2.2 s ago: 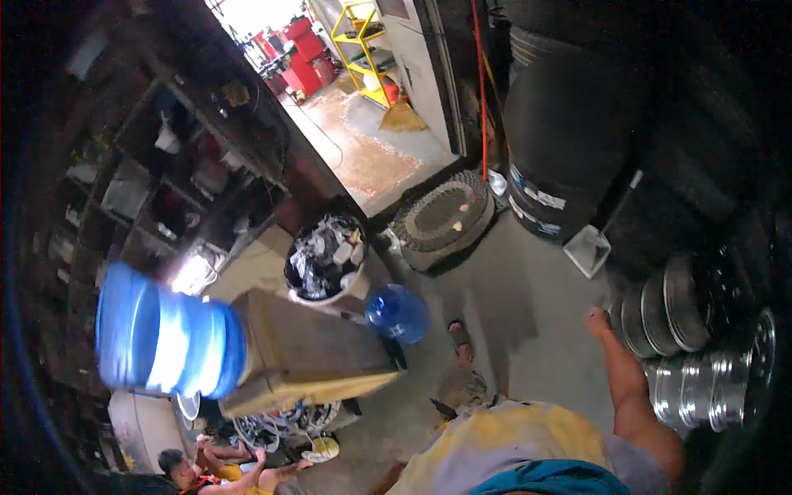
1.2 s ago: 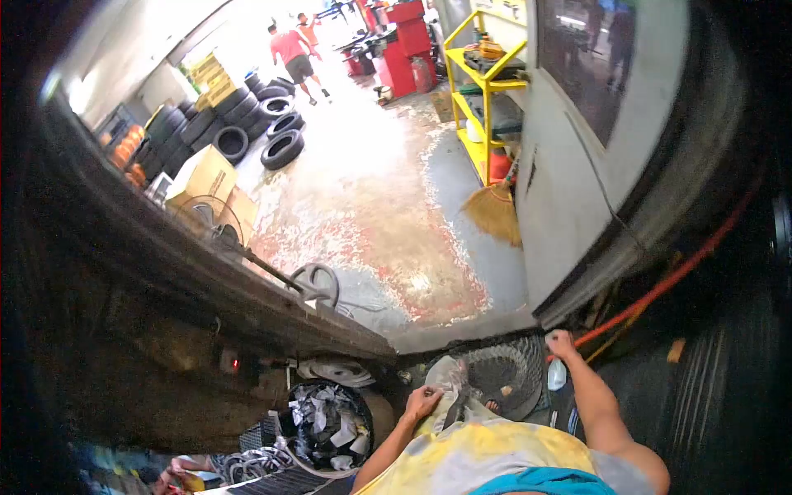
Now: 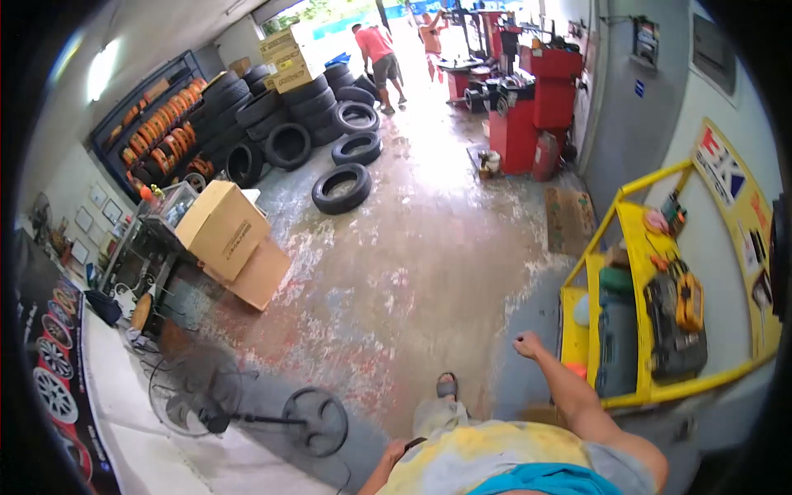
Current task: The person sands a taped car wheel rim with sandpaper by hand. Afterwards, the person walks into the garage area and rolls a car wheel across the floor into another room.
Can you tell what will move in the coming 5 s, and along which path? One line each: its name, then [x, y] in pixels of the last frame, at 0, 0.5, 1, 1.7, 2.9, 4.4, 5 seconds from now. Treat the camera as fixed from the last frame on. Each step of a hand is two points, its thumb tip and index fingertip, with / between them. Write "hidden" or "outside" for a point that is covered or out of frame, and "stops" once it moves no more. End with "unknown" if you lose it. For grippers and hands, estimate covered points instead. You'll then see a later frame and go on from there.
left hand: [415, 441]/[411, 439] [401, 268]/[401, 273] [410, 216]/[411, 221] [392, 121]/[391, 124] [394, 79]/[394, 80] [407, 78]/[408, 81] [405, 72]/[406, 75]
right hand: [512, 340]/[514, 341] [533, 344]/[538, 345] [458, 164]/[462, 165] [432, 123]/[434, 126] [435, 98]/[438, 101] [416, 70]/[417, 72] [420, 75]/[421, 77]

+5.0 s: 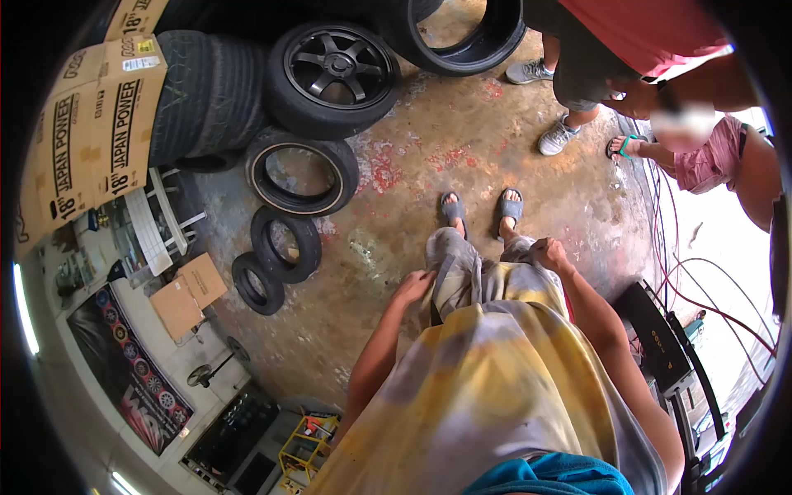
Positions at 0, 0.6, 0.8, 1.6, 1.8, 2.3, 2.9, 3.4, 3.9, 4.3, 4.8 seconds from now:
left hand: [434, 273]/[429, 275] [453, 250]/[428, 243] [454, 237]/[425, 231] [453, 246]/[422, 238] [455, 247]/[421, 237] [460, 250]/[426, 239] [461, 220]/[428, 218] [435, 193]/[411, 190] [427, 189]/[402, 187] [430, 191]/[404, 188] [429, 183]/[405, 183]
right hand: [531, 247]/[535, 244] [490, 261]/[522, 230] [488, 259]/[517, 229] [489, 257]/[515, 229] [490, 258]/[515, 230] [496, 258]/[519, 231] [504, 249]/[524, 218] [478, 239]/[504, 217] [460, 231]/[494, 214] [460, 221]/[495, 205] [464, 217]/[497, 202]

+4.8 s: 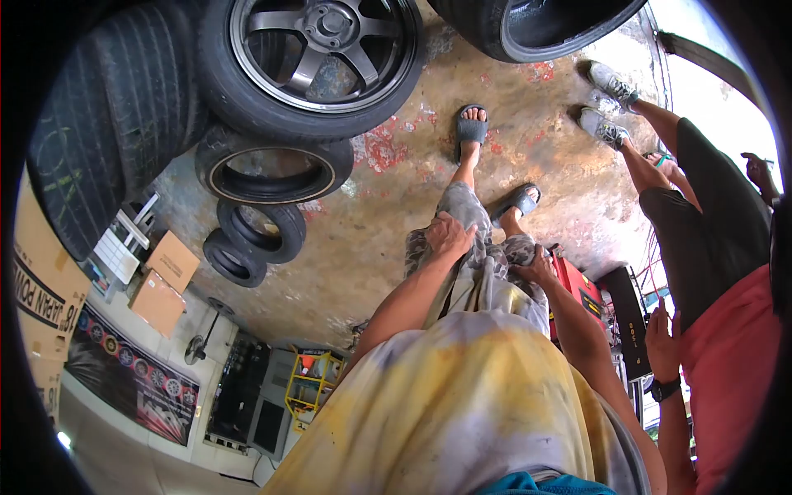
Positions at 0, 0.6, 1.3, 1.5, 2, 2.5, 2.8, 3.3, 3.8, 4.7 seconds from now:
left hand: [474, 225]/[441, 216] [474, 227]/[439, 218] [479, 237]/[448, 227] [486, 238]/[449, 231] [437, 183]/[419, 183] [365, 135]/[364, 113] [355, 137]/[356, 117] [344, 135]/[343, 114] [437, 191]/[424, 173] [493, 275]/[460, 242]
right hand: [509, 267]/[539, 241] [510, 266]/[537, 241] [507, 260]/[534, 231] [509, 259]/[535, 229] [516, 198]/[518, 181] [491, 225]/[505, 198] [513, 257]/[536, 226] [515, 257]/[537, 225] [521, 253]/[541, 221] [523, 270]/[541, 244]

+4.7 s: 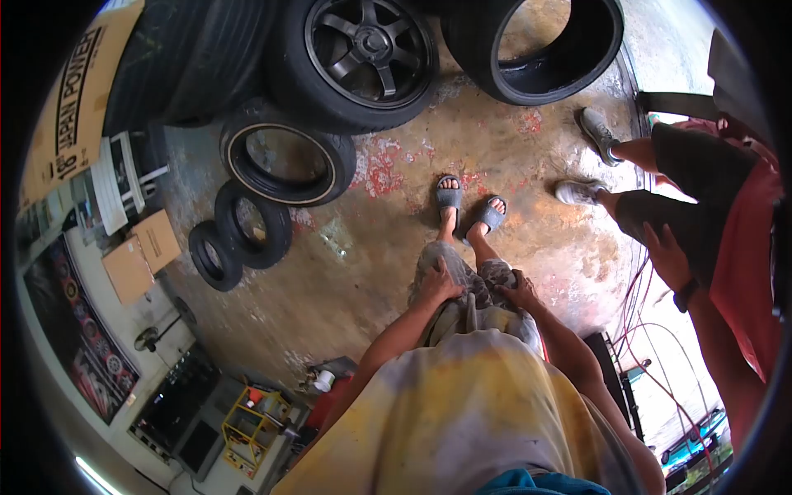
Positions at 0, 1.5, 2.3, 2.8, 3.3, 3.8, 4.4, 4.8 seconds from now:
right hand: [494, 286]/[515, 266] [480, 295]/[503, 267] [486, 295]/[512, 268] [489, 294]/[512, 268] [488, 290]/[509, 263] [490, 267]/[513, 245] [460, 259]/[492, 250] [452, 256]/[483, 251]

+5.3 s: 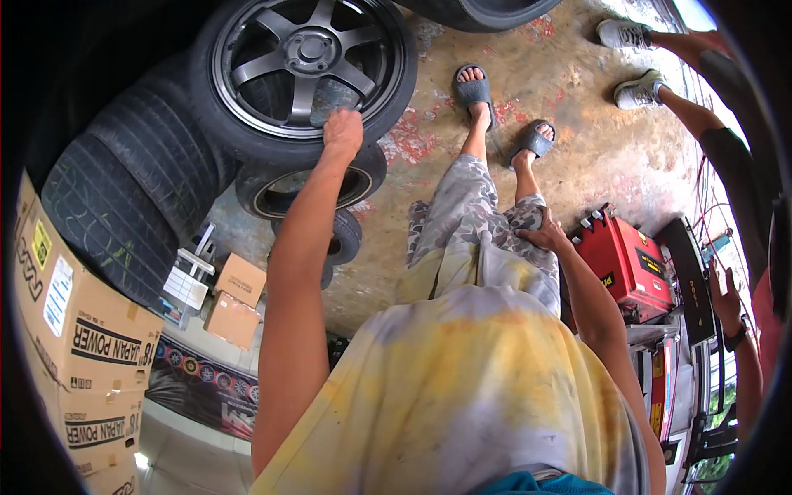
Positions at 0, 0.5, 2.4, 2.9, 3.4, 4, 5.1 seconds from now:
car wheel with dark six-spoke rim and black tire: [306, 67] [306, 67] [306, 67] [306, 67] [308, 78] [348, 144] [428, 277]
left hand: [351, 116]/[349, 116] [329, 126]/[327, 125] [456, 226]/[449, 222] [513, 189]/[481, 190] [499, 146]/[478, 163] [342, 143]/[278, 182] [423, 295]/[445, 277]
right hand: [517, 231]/[546, 204] [523, 232]/[548, 206] [515, 150]/[522, 117] [261, 75]/[247, 50] [259, 70]/[252, 50] [385, 119]/[375, 108] [377, 254]/[367, 241]

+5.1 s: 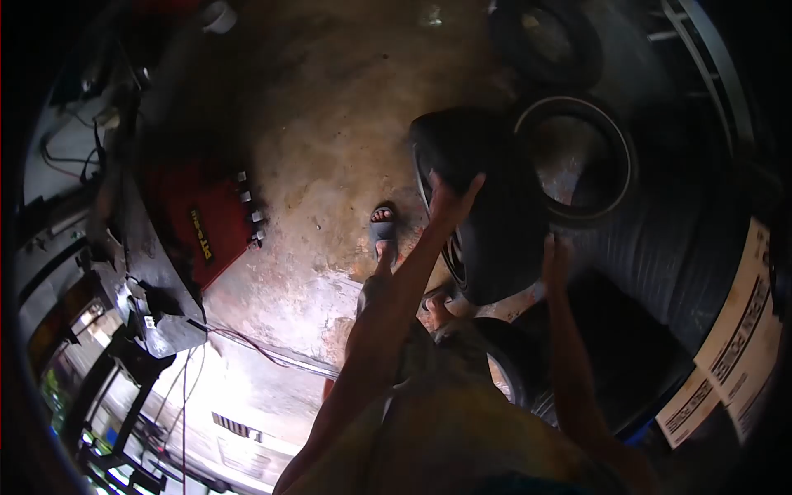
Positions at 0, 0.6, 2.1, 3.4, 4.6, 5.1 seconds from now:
car wheel with dark six-spoke rim and black tire: [480, 202] [460, 33] hidden hidden hidden hidden
left hand: [483, 176]/[432, 159] [462, 21]/[415, 8] unknown
right hand: [545, 234]/[549, 227] [520, 112]/[528, 109] unknown

